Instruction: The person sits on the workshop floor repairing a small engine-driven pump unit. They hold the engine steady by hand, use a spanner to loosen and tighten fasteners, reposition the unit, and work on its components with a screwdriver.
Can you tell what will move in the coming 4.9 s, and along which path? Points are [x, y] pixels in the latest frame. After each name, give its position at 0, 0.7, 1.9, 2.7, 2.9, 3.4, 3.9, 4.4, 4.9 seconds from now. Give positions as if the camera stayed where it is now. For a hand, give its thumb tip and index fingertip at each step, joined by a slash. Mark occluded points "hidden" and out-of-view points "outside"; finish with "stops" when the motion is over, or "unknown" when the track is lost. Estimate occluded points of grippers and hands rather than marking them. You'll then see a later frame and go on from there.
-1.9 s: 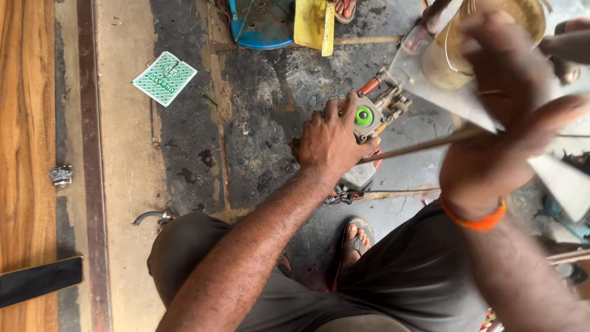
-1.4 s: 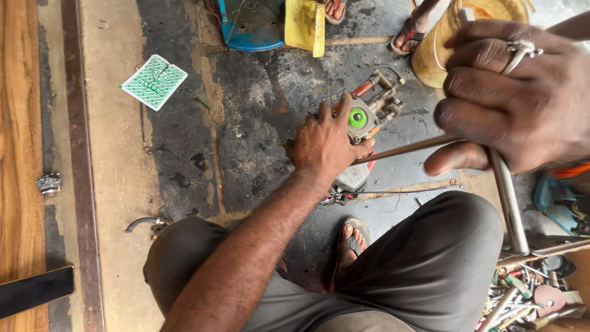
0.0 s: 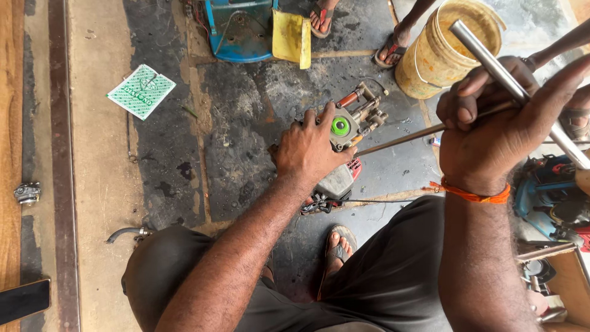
T-handle socket wrench: [452, 125] [439, 120] [443, 109] [415, 152] [412, 151] [408, 140] [410, 137] [428, 186] [351, 211]
left hand: [352, 153]/[327, 103] [354, 157]/[331, 103] [359, 156]/[341, 98] [356, 154]/[331, 101] [356, 153]/[331, 102] [360, 155]/[338, 99] [359, 157]/[338, 98] [358, 144]/[317, 100] [359, 135]/[335, 82]
right hand: [576, 101]/[474, 123] [495, 120]/[467, 89] [537, 86]/[462, 99] [549, 117]/[456, 130] [453, 148]/[434, 115] [390, 173]/[414, 116] [457, 78]/[421, 94] [420, 144]/[423, 150] [333, 194]/[352, 194]

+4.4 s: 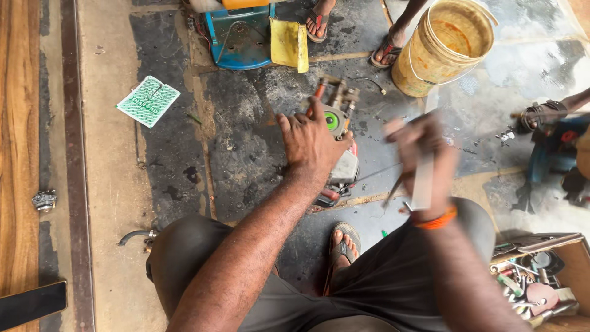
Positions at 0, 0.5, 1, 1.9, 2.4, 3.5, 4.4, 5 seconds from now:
engine pump unit with red cover and green cap: [334, 143] [339, 136] [325, 149] [329, 151] [335, 147] [294, 138] [331, 144] [329, 144]
T-handle socket wrench: [415, 171] [348, 203] [389, 185] [480, 162] [463, 209] [373, 239] stops
left hand: [351, 138]/[308, 97] [350, 128]/[324, 78] [361, 132]/[336, 112] [334, 166]/[313, 116] [327, 166]/[307, 126] [287, 156]/[268, 154] [338, 139]/[295, 111] [338, 138]/[295, 101]
right hand: [404, 130]/[408, 136] [329, 187]/[347, 186] [373, 165]/[388, 162] [517, 122]/[508, 119] [459, 188]/[437, 192] [361, 289]/[352, 280] [388, 286]/[392, 287] [478, 280]/[476, 280]

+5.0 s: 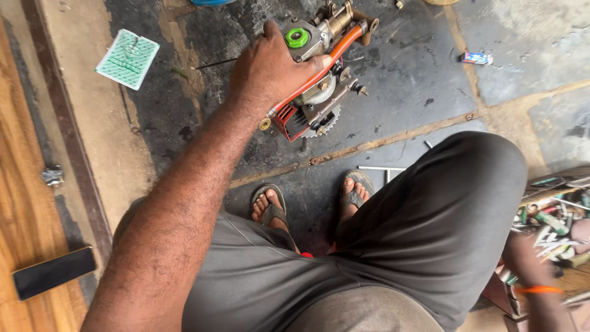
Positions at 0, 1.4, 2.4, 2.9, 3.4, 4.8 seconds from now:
left hand: [324, 64]/[265, 20] [316, 62]/[268, 31] [315, 58]/[267, 29] [316, 58]/[269, 24] [320, 54]/[276, 33] [322, 55]/[269, 31]
right hand: [512, 221]/[509, 221] [328, 105]/[316, 114] [331, 108]/[318, 120] [324, 107]/[311, 121] [320, 104]/[305, 118] [323, 98]/[318, 116]

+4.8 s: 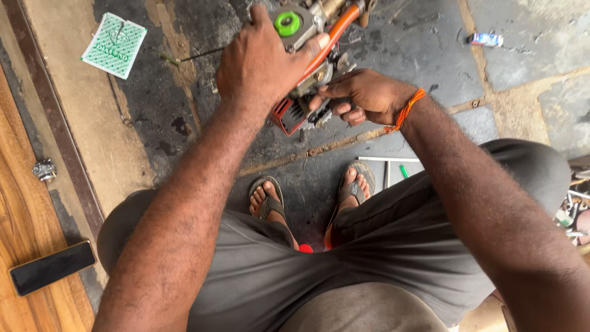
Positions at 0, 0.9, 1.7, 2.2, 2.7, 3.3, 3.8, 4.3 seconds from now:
engine pump unit with red cover and green cap: [312, 61] [316, 52] [311, 62] [315, 65] [303, 67] [195, 86] [173, 116] [216, 86]
sprocket stand with bolt legs: [322, 120] [322, 120] [322, 120] [322, 120] [322, 120] [298, 95] [327, 74] [438, 42]
left hand: [320, 42]/[260, 15] [320, 42]/[262, 19] [320, 44]/[259, 26] [326, 45]/[261, 15] [317, 46]/[249, 6] [197, 59]/[137, 58] [171, 90]/[125, 98] [231, 80]/[180, 70]
right hand: [321, 90]/[316, 109] [315, 92]/[310, 105] outside [464, 173]/[458, 168] [569, 122]/[554, 109] [308, 117]/[308, 78] [317, 118]/[323, 87] [311, 87]/[300, 99]

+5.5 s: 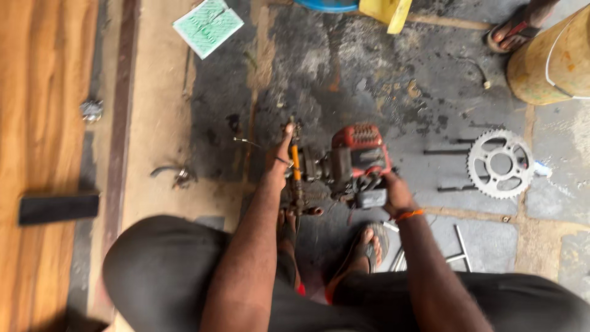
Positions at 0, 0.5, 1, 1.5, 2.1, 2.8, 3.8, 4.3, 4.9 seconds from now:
engine pump unit with red cover and green cap: [336, 166] [335, 137] [330, 137] [330, 137] [333, 135] [339, 127] [330, 125] [338, 125] [333, 133]
left hand: [292, 122]/[286, 143] [316, 80]/[314, 100] [248, 84]/[282, 89] [278, 126]/[279, 134] [320, 139]/[320, 146] [324, 145]/[323, 148] [324, 146]/[320, 150] [322, 144]/[320, 147] [312, 152]/[316, 147]
right hand: [380, 162]/[367, 160] [370, 142]/[365, 134] [368, 159]/[369, 166] [358, 173]/[369, 163] [309, 187]/[316, 173] [339, 150]/[335, 146] [309, 133]/[309, 130] [328, 127]/[328, 127] [297, 126]/[307, 111]

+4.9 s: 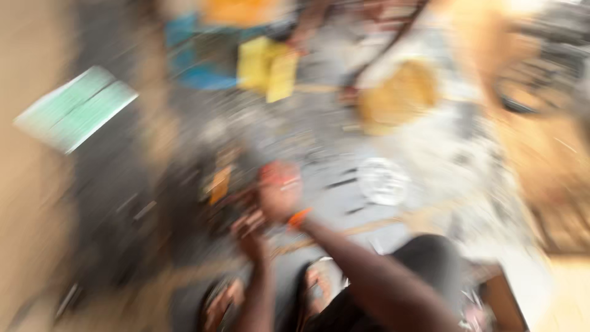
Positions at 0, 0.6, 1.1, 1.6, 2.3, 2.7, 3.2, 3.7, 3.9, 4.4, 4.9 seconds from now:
engine pump unit with red cover and green cap: [254, 189] [244, 182] stops
left hand: [245, 211]/[246, 205] [259, 202]/[262, 201] [228, 212]/[229, 210] [222, 213]/[226, 213] [235, 253]/[235, 261] [249, 267]/[249, 273] [241, 252]/[231, 233] [254, 225]/[249, 223] [250, 221]/[247, 221] [247, 222]/[245, 220] [240, 235]/[237, 240]
right hand: [238, 187]/[241, 173] [251, 217]/[250, 195] [266, 202]/[263, 192] [230, 228]/[230, 199] [242, 241]/[239, 235] [247, 240]/[242, 242] [253, 237]/[248, 242] [247, 244]/[246, 246] [238, 242]/[237, 246] [232, 243]/[227, 245] [244, 263]/[239, 259]

